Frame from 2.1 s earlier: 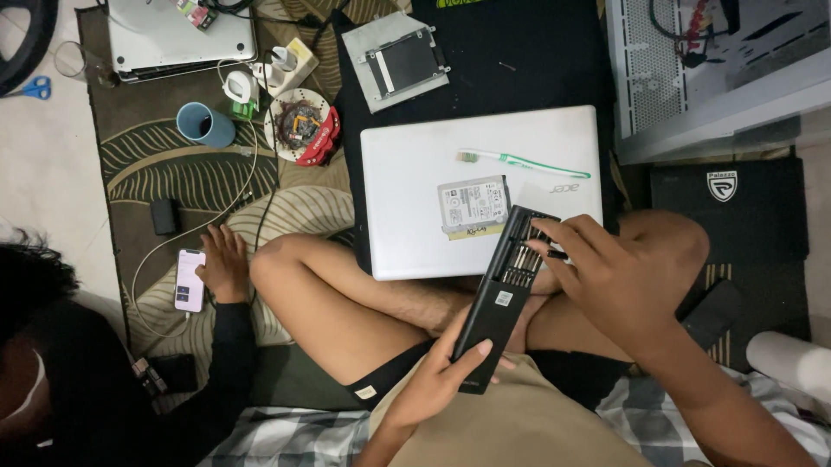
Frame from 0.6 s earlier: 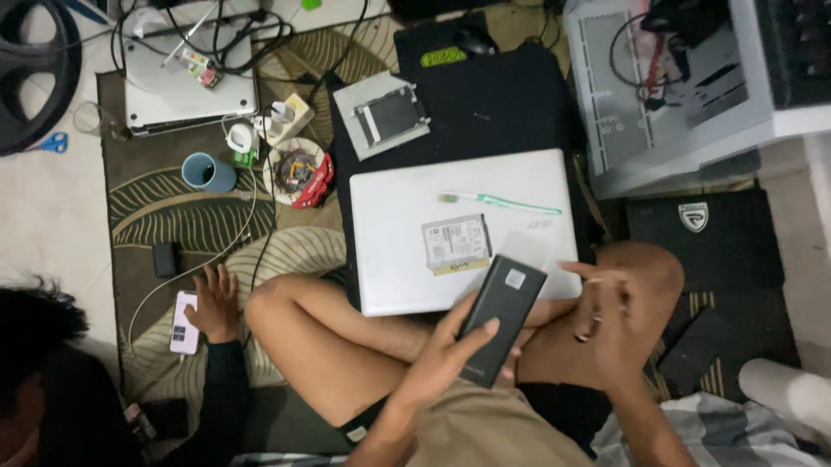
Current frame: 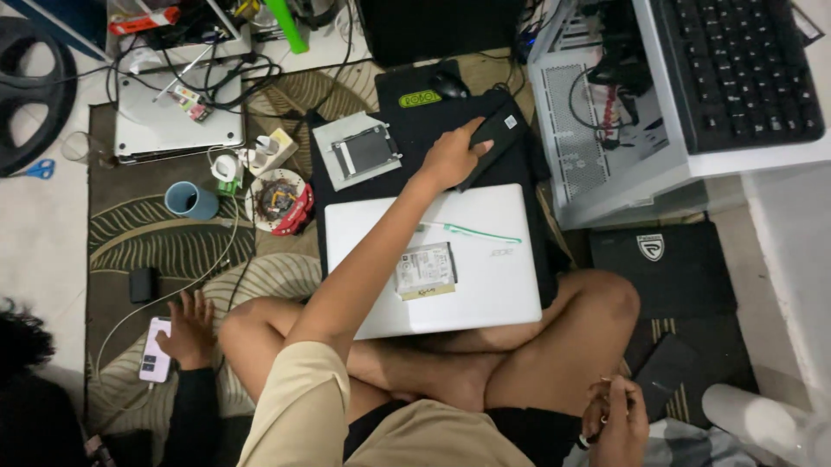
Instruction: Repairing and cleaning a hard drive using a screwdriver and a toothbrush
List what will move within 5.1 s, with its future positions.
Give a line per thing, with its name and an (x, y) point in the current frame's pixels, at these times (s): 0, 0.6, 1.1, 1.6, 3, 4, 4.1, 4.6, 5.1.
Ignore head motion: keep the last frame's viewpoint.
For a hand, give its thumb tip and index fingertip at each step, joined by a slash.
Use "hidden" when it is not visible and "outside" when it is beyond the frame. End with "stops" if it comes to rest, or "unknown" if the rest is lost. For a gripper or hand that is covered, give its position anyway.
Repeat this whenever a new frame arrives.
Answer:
black screwdriver bit case: (490, 140) (507, 149) (488, 162) stops
black and white screwdriver: (605, 413) (586, 364) (475, 379) (444, 364) (490, 244) (461, 264) (457, 265) (462, 265) (474, 261)
silver hard drive: (425, 269) (425, 269) (425, 269) (425, 269) (425, 284) stops
left hand: (485, 146)/(482, 121) (498, 154)/(508, 135) (447, 353)/(450, 345) (395, 342)/(399, 337) (422, 304)/(405, 262) (425, 317)/(412, 262) stops
right hand: (625, 380)/(604, 383) (571, 338)/(555, 332) (467, 344)/(458, 350) (430, 378)/(451, 349) (482, 250)/(530, 219) (455, 268)/(475, 245) (445, 272)/(465, 250) (457, 273)/(470, 256) (452, 268)/(483, 248)

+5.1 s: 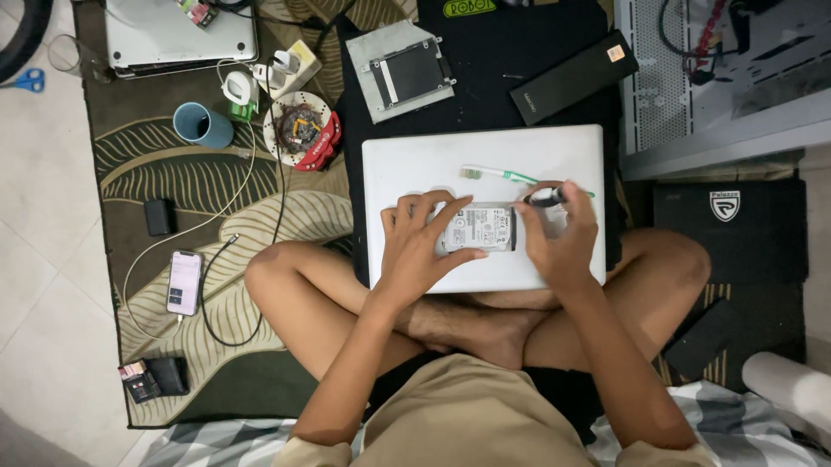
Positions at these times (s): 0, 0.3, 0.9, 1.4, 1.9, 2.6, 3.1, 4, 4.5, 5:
black and white screwdriver: (545, 198) (545, 196) (531, 209) (530, 205) (539, 200) (593, 172) (601, 168) (602, 170) (562, 186) (559, 190)
silver hard drive: (478, 227) (477, 225) (476, 227) (475, 228) (475, 226) (476, 226) (496, 230) (496, 230) (477, 227) (479, 230)
left hand: (483, 256)/(472, 198) (483, 257)/(473, 197) (484, 260)/(473, 198) (482, 259)/(471, 198) (482, 258)/(470, 197) (489, 260)/(473, 197) (514, 209)/(514, 201) (514, 193)/(498, 186) (489, 263)/(474, 201) (481, 256)/(476, 201)
right hand: (516, 205)/(560, 184) (526, 207)/(563, 182) (504, 214)/(547, 197) (507, 212)/(531, 200) (509, 208)/(532, 194) (562, 183)/(650, 147) (563, 178)/(658, 142) (568, 174)/(660, 144) (534, 199)/(599, 163) (532, 203)/(596, 170)

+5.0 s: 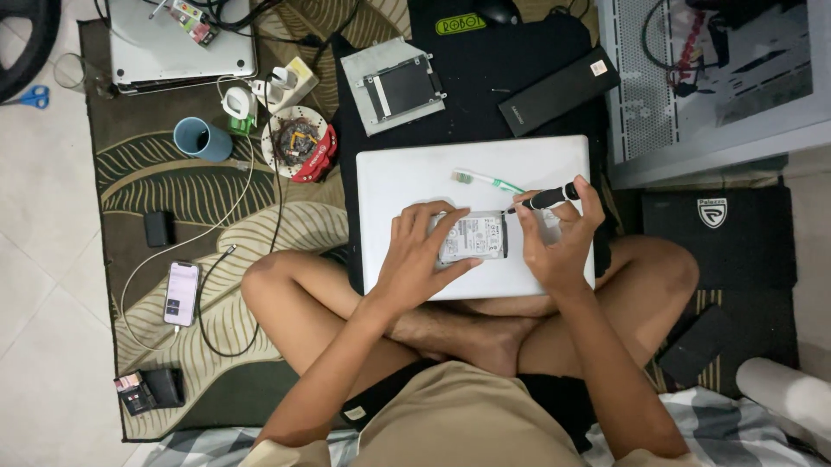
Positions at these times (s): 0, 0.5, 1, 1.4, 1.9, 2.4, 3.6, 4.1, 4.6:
black and white screwdriver: (548, 198) (543, 199) (539, 204) (571, 194) (573, 187) (583, 185) (579, 188) (517, 198) (512, 199)
left hand: (473, 263)/(468, 209) (473, 264)/(467, 212) (475, 262)/(469, 211) (480, 268)/(471, 209) (501, 215)/(498, 210) (516, 202)/(498, 199) (457, 201)/(448, 183) (471, 272)/(461, 215) (471, 271)/(460, 216)
right hand: (523, 211)/(582, 178) (521, 209)/(574, 177) (518, 215)/(565, 190) (546, 205)/(619, 177) (547, 195)/(620, 166) (558, 190)/(633, 164) (542, 192)/(620, 171) (497, 209)/(548, 174) (493, 210)/(540, 175)

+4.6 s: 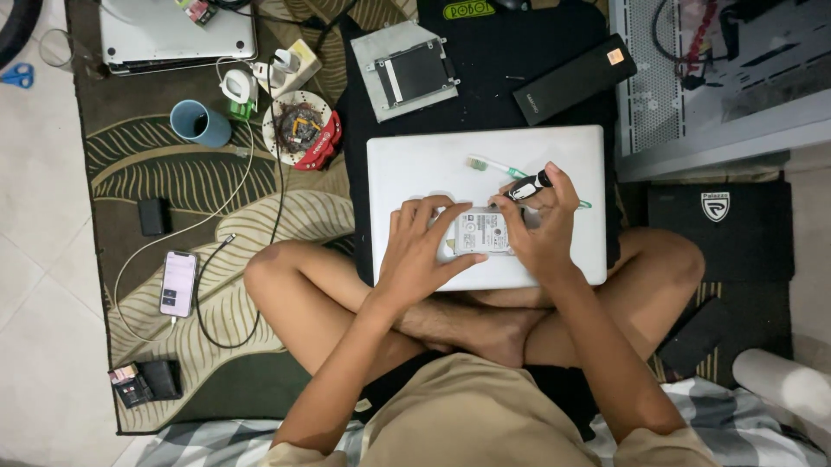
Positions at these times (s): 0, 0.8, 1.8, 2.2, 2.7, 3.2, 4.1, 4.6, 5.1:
black and white screwdriver: (525, 188) (500, 206) (508, 204) (506, 207) (510, 202) (511, 198) (528, 186) (512, 195) (509, 196)
left hand: (481, 261)/(470, 205) (480, 261)/(471, 206) (480, 262)/(470, 208) (481, 263)/(470, 208) (480, 262)/(469, 207) (479, 261)/(468, 207) (489, 231)/(483, 206) stops
right hand: (503, 200)/(554, 164) (478, 218)/(502, 194) (483, 215)/(515, 186) (487, 213)/(501, 192) (486, 216)/(510, 188) (492, 207)/(530, 174) (501, 202)/(559, 160) (487, 206)/(534, 169) (484, 206)/(509, 186)

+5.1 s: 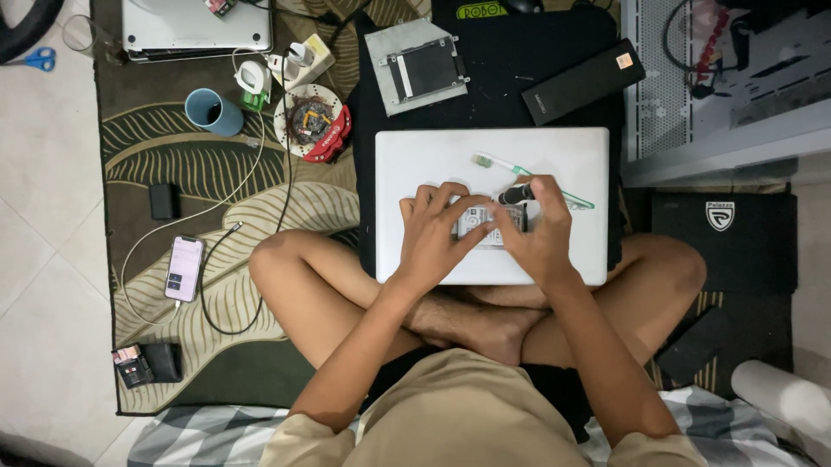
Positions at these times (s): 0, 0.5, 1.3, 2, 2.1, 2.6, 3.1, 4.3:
black and white screwdriver: (515, 195) (520, 191) (573, 175) (587, 165) (587, 165) (586, 165) (588, 164) (505, 186)
left hand: (492, 228)/(489, 202) (492, 227)/(488, 202) (493, 207)/(484, 202) (487, 198)/(489, 194) (492, 197)/(493, 196) (496, 192)/(492, 187) (509, 98)/(504, 98) (477, 253)/(468, 195)
right hand: (490, 203)/(516, 185) (501, 203)/(545, 173) (550, 182)/(627, 149) (564, 172)/(638, 140) (563, 171)/(636, 139) (563, 173)/(634, 139) (563, 174)/(639, 138) (491, 198)/(530, 162)

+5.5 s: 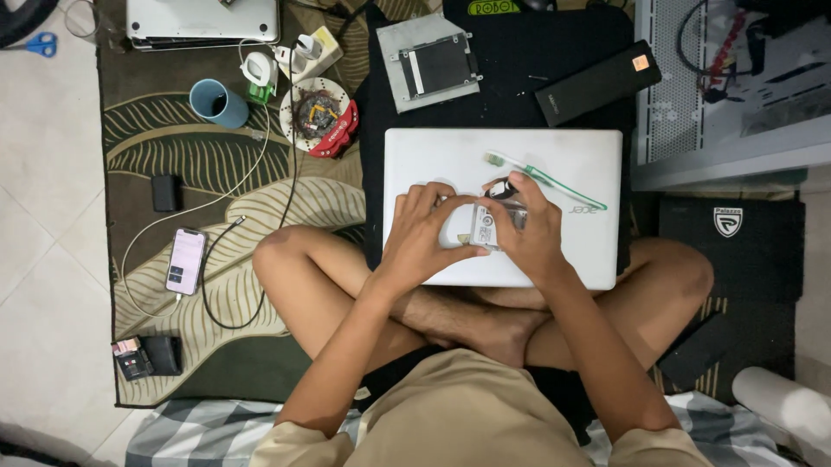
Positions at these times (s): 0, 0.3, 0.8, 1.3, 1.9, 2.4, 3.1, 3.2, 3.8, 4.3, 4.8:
black and white screwdriver: (500, 189) (495, 195) (493, 202) (499, 197) (503, 193) (501, 195) (504, 194) (508, 187) (513, 185) (546, 168) (554, 166)
left hand: (483, 257)/(475, 201) (483, 256)/(476, 201) (484, 254)/(475, 201) (485, 256)/(477, 201) (483, 257)/(473, 198) (482, 258)/(473, 201) (482, 256)/(472, 201) (483, 256)/(473, 202) (483, 256)/(473, 201) (474, 215)/(471, 203) (470, 204)/(470, 201)
right hand: (484, 199)/(514, 172) (477, 201)/(508, 175) (479, 207)/(500, 183) (479, 199)/(504, 181) (485, 202)/(516, 173) (473, 209)/(500, 180) (473, 203)/(500, 182) (485, 199)/(525, 164) (492, 197)/(538, 161) (524, 177)/(586, 136) (529, 176)/(593, 136)

